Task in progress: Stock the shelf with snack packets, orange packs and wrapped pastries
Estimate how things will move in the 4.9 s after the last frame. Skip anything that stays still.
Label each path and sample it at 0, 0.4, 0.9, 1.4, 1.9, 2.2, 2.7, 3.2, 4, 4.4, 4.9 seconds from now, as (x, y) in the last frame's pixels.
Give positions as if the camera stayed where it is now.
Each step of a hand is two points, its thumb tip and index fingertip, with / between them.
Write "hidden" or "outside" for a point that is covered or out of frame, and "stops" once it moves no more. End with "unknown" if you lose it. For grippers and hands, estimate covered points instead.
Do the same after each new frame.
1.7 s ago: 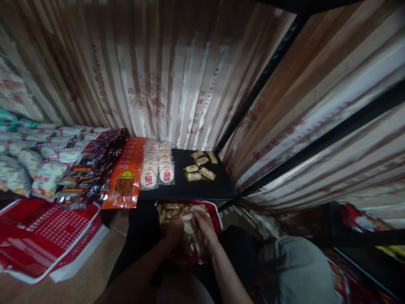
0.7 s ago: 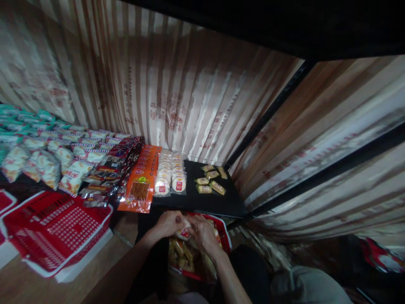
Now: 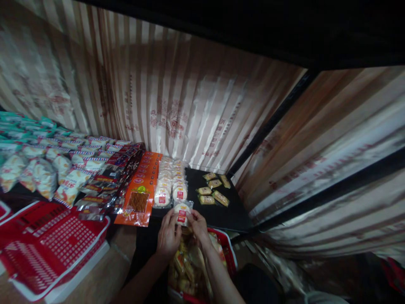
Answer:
round white rice cracker packet with red label: (182, 213) (182, 204) (180, 201) stops
round white rice cracker packet with red label: hidden hidden hidden hidden (200, 257) (202, 254) (202, 251) (192, 248) (179, 249) (174, 225) (162, 203)
left hand: (177, 225)/(179, 213) (177, 217)/(179, 206) (177, 216)/(178, 204) (188, 240)/(193, 234) (193, 272)/(196, 256) (194, 264)/(196, 254) (199, 260)/(199, 246) (186, 249)/(188, 247) (178, 238)/(178, 243) (167, 222)/(168, 217) (154, 203)/(155, 196)
right hand: (187, 212)/(185, 212) (185, 204)/(186, 203) (184, 203)/(186, 197) (205, 228)/(203, 221) (211, 263)/(211, 252) (217, 248)/(220, 245) (208, 247)/(208, 245) (199, 240)/(195, 238) (182, 245)/(176, 233) (177, 223)/(178, 217) (169, 208)/(173, 198)

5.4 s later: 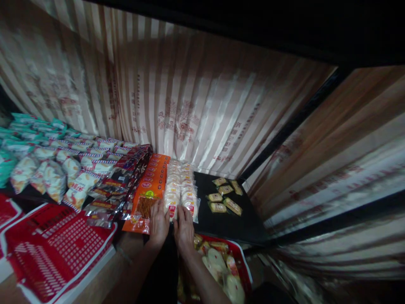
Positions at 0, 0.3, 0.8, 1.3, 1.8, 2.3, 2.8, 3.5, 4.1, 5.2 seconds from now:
round white rice cracker packet with red label: (189, 205) (189, 207) (190, 202) (189, 199) (190, 197) (190, 195) (190, 200) stops
round white rice cracker packet with red label: hidden hidden hidden hidden hidden hidden hidden (215, 261) (212, 258) (203, 254)
left hand: (166, 210)/(164, 199) (171, 215)/(167, 200) (170, 208)/(168, 194) (171, 207)/(169, 195) (172, 207)/(170, 194) (173, 207)/(172, 195) (176, 215)/(177, 203) (213, 285)/(218, 278) (207, 275)/(209, 262) (196, 244)/(196, 237)
right hand: (178, 219)/(178, 206) (185, 214)/(192, 203) (186, 209)/(194, 198) (186, 205)/(193, 196) (187, 203)/(194, 194) (187, 201)/(193, 192) (198, 216)/(201, 206) (224, 278)/(227, 264) (219, 267)/(213, 262) (217, 256)/(213, 262)

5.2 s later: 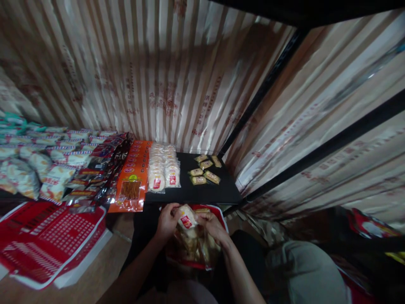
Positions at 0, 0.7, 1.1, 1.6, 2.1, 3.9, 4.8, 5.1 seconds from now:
round white rice cracker packet with red label: (185, 218) (179, 204) (177, 191) (174, 184) stops
round white rice cracker packet with red label: hidden hidden hidden hidden hidden (182, 221) (176, 206) (178, 206)
left hand: (178, 211)/(179, 206) (174, 205)/(175, 199) (173, 197)/(171, 187) (171, 201)/(174, 190) (170, 203)/(175, 193) (183, 227)/(182, 219) (179, 214)/(177, 209) (173, 210)/(167, 204)
right hand: (195, 216)/(192, 221) (186, 205)/(184, 203) (184, 192)/(182, 192) (181, 186)/(179, 185) (182, 186)/(184, 182) (190, 217)/(186, 214) (180, 213)/(179, 206) (184, 208)/(183, 202)

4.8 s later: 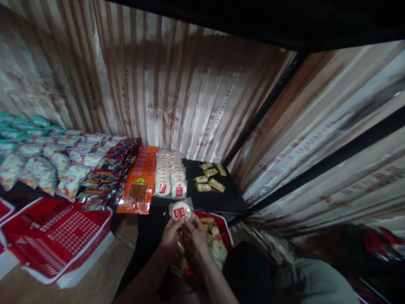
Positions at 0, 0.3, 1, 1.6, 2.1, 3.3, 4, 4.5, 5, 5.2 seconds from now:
round white rice cracker packet with red label: (181, 211) (183, 211) (181, 198) (180, 191) stops
round white rice cracker packet with red label: hidden hidden hidden hidden hidden hidden (193, 230) (188, 223) (174, 209) (170, 203)
left hand: (184, 218)/(183, 214) (178, 214)/(172, 209) (173, 207)/(172, 196) (176, 206)/(178, 196) (174, 206)/(178, 196) (206, 261)/(208, 251) (190, 248)/(192, 235) (182, 231)/(180, 222) (171, 211)/(166, 209) (167, 206)/(162, 204)
right hand: (186, 218)/(184, 211) (189, 213)/(188, 207) (186, 199)/(185, 195) (186, 193)/(185, 187) (184, 194)/(186, 186) (207, 250)/(209, 236) (194, 228)/(191, 223) (195, 216)/(189, 215) (182, 206)/(181, 200) (176, 202)/(176, 196)

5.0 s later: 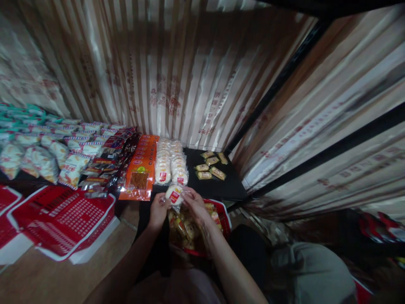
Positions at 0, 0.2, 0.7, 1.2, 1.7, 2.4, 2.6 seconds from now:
round white rice cracker packet with red label: (175, 196) (171, 190) (170, 189) (164, 185) (163, 178) (165, 175) (165, 175)
left hand: (172, 198)/(167, 196) (168, 193)/(164, 192) (164, 193)/(163, 191) (163, 190)/(158, 179) (162, 184)/(157, 173) (163, 179)/(160, 169) (163, 179)/(159, 169)
right hand: (182, 193)/(182, 188) (177, 189)/(177, 184) (175, 186)/(178, 186) (171, 184)/(171, 183) (175, 183)/(176, 171) (176, 179)/(181, 168) (175, 178)/(181, 167)

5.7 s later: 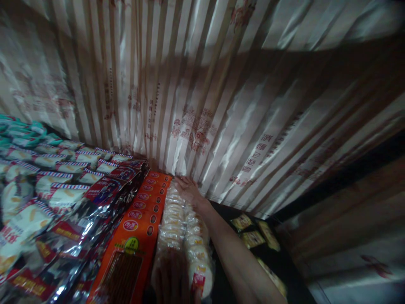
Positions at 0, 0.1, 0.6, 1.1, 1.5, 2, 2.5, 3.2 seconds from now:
round white rice cracker packet with red label: (199, 278) (199, 278) (197, 266) (192, 267) (193, 273) stops
right hand: (176, 184)/(175, 179) (183, 183)/(182, 178) (210, 268)/(220, 245) (198, 263)/(206, 240) (206, 277)/(212, 252) outside outside outside

